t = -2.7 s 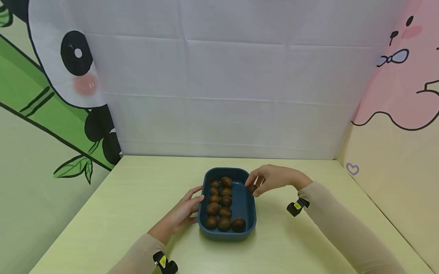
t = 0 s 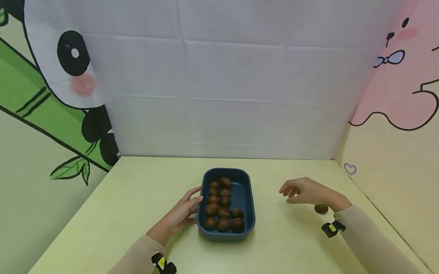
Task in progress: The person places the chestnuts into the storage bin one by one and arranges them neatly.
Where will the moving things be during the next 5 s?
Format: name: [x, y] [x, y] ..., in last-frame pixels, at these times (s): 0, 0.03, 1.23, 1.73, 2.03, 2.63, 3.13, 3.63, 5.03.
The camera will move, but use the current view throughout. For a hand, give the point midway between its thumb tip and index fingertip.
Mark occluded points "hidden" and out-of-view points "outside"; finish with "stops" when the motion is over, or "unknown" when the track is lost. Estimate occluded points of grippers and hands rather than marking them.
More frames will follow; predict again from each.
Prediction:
brown chestnut: [321, 209] [321, 209] [320, 208] [311, 203] [299, 197] [268, 187] [242, 189] [236, 198] [237, 202]
right hand: [276, 197] [279, 197] [309, 207] [300, 203] [289, 198] [259, 188] [233, 191] [227, 199] [229, 197]

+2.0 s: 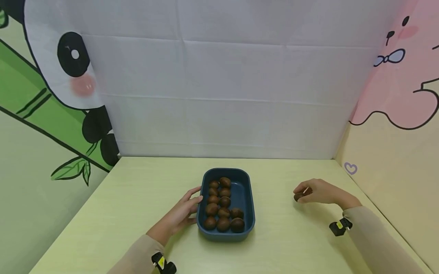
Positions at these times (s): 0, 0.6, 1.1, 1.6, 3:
brown chestnut: [299, 197] [267, 187] [241, 189] [236, 198] [236, 202]
right hand: [289, 198] [259, 188] [233, 191] [227, 199] [229, 197]

